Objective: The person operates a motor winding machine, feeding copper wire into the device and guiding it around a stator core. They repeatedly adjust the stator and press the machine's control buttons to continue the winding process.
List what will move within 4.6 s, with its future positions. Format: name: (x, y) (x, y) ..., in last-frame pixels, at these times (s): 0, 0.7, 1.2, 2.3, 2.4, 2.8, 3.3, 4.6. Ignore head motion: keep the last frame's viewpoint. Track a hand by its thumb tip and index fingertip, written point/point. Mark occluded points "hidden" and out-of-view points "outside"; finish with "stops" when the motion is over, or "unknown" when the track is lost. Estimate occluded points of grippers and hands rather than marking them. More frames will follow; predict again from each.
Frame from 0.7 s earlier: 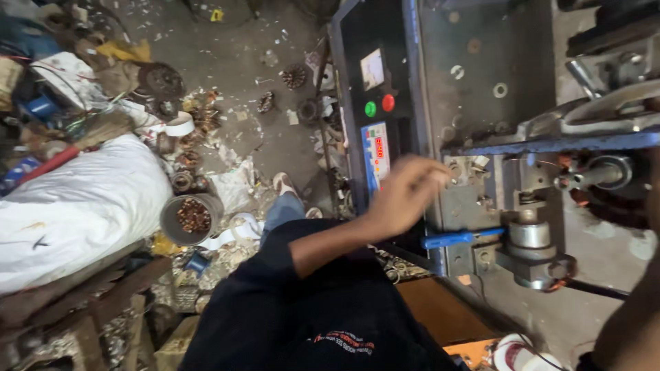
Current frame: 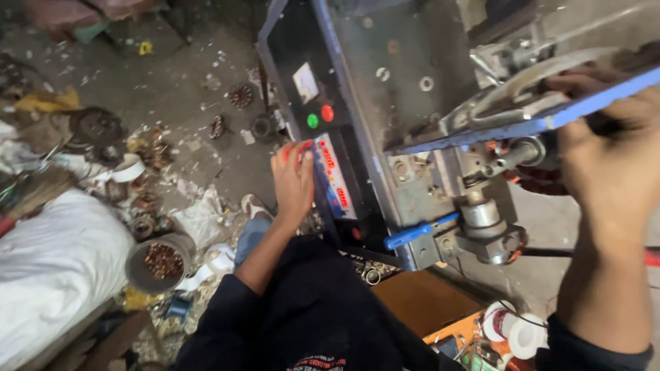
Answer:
copper-wound stator core: (540, 165) (540, 162) (537, 163) (537, 153) (532, 144) (531, 142) (527, 161) (530, 164)
left hand: (309, 156)/(308, 143) (496, 116)/(512, 109) (486, 115)/(507, 115) (487, 121)/(511, 118) (491, 123)/(516, 121) (496, 122)/(520, 119) (466, 115)/(487, 112) (466, 113)/(492, 116)
right hand: (565, 114)/(561, 92) (573, 107)/(568, 82) (563, 101)/(564, 79) (550, 114)/(557, 96) (548, 109)/(556, 89) (550, 106)/(558, 87) (559, 105)/(563, 76) (566, 98)/(568, 72)

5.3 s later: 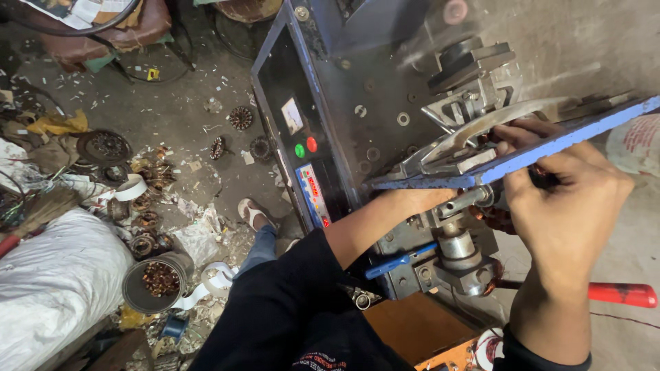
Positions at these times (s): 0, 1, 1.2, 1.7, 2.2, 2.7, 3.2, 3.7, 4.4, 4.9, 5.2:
left hand: (443, 146)/(465, 145) (452, 154)/(472, 148) (454, 154)/(468, 148) (450, 150)/(468, 145) (450, 158)/(472, 148) (452, 154)/(470, 145) (440, 170)/(465, 148) (457, 153)/(470, 144) (454, 149)/(472, 148) (456, 159)/(473, 149) (457, 151)/(469, 146)

